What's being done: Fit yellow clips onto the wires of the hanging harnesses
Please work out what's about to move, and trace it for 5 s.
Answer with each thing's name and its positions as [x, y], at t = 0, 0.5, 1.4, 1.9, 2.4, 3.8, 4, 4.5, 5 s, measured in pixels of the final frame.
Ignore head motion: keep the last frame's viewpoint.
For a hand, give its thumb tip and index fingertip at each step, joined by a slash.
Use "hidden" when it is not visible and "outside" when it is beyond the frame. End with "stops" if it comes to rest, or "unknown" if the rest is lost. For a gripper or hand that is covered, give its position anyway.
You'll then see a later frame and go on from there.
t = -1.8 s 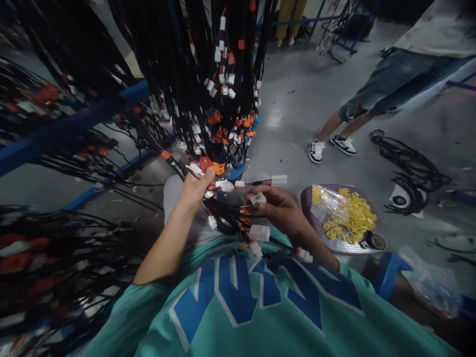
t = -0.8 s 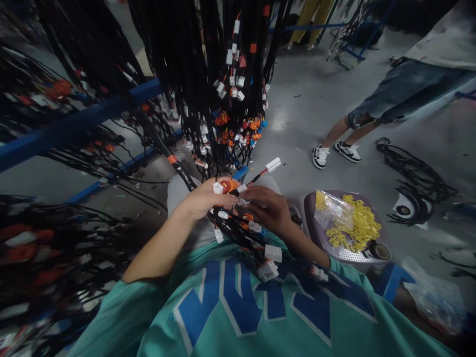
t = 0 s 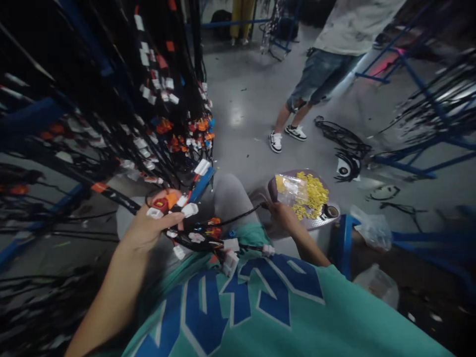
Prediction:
black wire harness with orange, white and blue connectors: [165, 208] [173, 203] [172, 204] [164, 215] [162, 219] [166, 220] [167, 221] [178, 224] [175, 224]
small yellow clip: hidden hidden [275, 199] [211, 217] [198, 221] [192, 220] [191, 220] hidden hidden
left hand: [189, 214]/[182, 198] [191, 209]/[182, 196] [194, 215]/[185, 198] [183, 226]/[178, 207] [182, 231]/[178, 211] [189, 230]/[180, 214] [189, 230]/[182, 217] [200, 237]/[188, 217] [197, 239]/[188, 216]
right hand: [270, 209]/[268, 212] [283, 192]/[285, 194] [277, 200]/[276, 197] [213, 216]/[210, 214] [199, 225]/[199, 219] [192, 223]/[200, 224] [191, 223]/[201, 221] [194, 228]/[194, 221] [194, 232]/[203, 225]

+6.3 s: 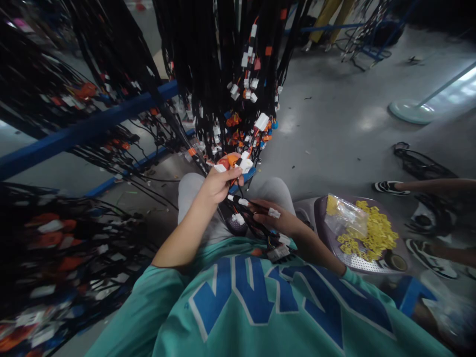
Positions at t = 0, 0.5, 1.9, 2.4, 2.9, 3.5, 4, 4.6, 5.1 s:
black wire harness with orange, white and blue connectors: [229, 174] [234, 178] [217, 183] [236, 174] [253, 166] [249, 169] [242, 174] [261, 186] [263, 197]
left hand: [245, 169]/[239, 158] [250, 188]/[246, 168] [212, 156]/[215, 160] [239, 134]/[244, 135] [249, 111]/[257, 113] [249, 122]/[253, 129] [243, 138]/[241, 142] [269, 194]/[266, 176] [276, 212]/[277, 190]

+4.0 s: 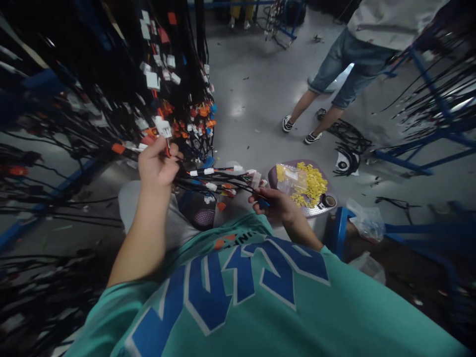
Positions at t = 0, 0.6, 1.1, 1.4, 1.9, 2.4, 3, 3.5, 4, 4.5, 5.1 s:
black wire harness with orange, white and blue connectors: [178, 171] [200, 179] [205, 189] [205, 191] [208, 182] [213, 181] [212, 182] [212, 184] [215, 196] [210, 199] [211, 198]
small yellow clip: hidden hidden hidden hidden hidden hidden hidden [286, 190] [246, 189] [222, 193] [223, 191]
left hand: [166, 131]/[165, 136] [210, 184]/[204, 166] [218, 200]/[217, 178] [218, 197]/[221, 181] [216, 190]/[217, 182] [215, 190]/[219, 180] [215, 190]/[219, 181] [218, 191]/[220, 182] [223, 201]/[227, 189] [226, 205]/[225, 194] [220, 201]/[225, 190]
right hand: [260, 190]/[255, 194] [245, 195]/[240, 192] [217, 194]/[221, 190] [213, 197]/[216, 190] [266, 198]/[264, 198] unknown

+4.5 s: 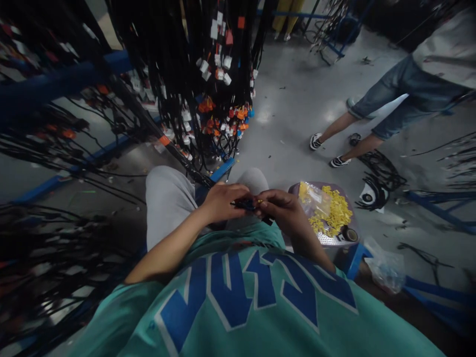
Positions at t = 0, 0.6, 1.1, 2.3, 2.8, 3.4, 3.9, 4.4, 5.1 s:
black wire harness with orange, white and blue connectors: [239, 202] [240, 202] [239, 203] [239, 204] [242, 202] [245, 203] [244, 203] [244, 204] [220, 201]
left hand: [252, 212]/[252, 200] [246, 206]/[253, 196] [246, 207]/[250, 199] [244, 206]/[250, 198] [246, 205]/[249, 195] [246, 205]/[250, 195] [248, 205]/[249, 195] [248, 206]/[250, 196] [222, 195]/[229, 189]
right hand: [260, 204]/[258, 202] [263, 201]/[262, 202] [253, 203]/[253, 207] [249, 203]/[254, 195] [261, 202]/[257, 196] [259, 209]/[257, 202] [258, 206]/[256, 201] stops

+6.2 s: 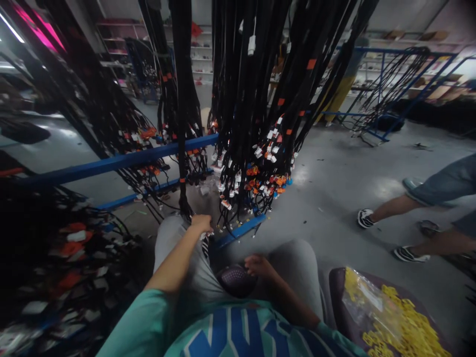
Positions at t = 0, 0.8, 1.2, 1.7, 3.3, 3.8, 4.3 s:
black wire harness with orange, white and blue connectors: [190, 217] [196, 159] [196, 159] [196, 159] hidden hidden hidden
black wire harness with white connectors: hidden hidden [222, 93] [220, 96] [255, 197] [254, 201] [262, 200]
left hand: [212, 231]/[212, 224] [215, 176]/[219, 175] [230, 99]/[225, 90] [226, 103]/[226, 99] [272, 201]/[273, 202] [263, 174]/[268, 193] [269, 178]/[276, 192]

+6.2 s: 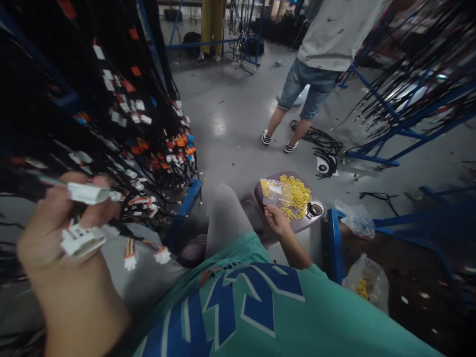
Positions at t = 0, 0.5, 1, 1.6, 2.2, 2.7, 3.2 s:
black wire harness with white connectors: [78, 203] [62, 223] [59, 223] [56, 222] [60, 223] [54, 233] [48, 240]
small yellow clip: [266, 207] [226, 198] [130, 227] [91, 210] [94, 209] [102, 212] hidden
left hand: [53, 185]/[80, 179] [78, 203]/[63, 188] [77, 192]/[64, 193] [73, 186]/[86, 183] [80, 189]/[93, 184] [56, 209]/[96, 190] [35, 233]/[85, 203]
right hand: [267, 205]/[268, 207] [227, 203]/[228, 197] [130, 231]/[132, 223] [100, 208]/[84, 215] [105, 208]/[94, 216] [92, 221]/[110, 198] [103, 224]/[112, 215]

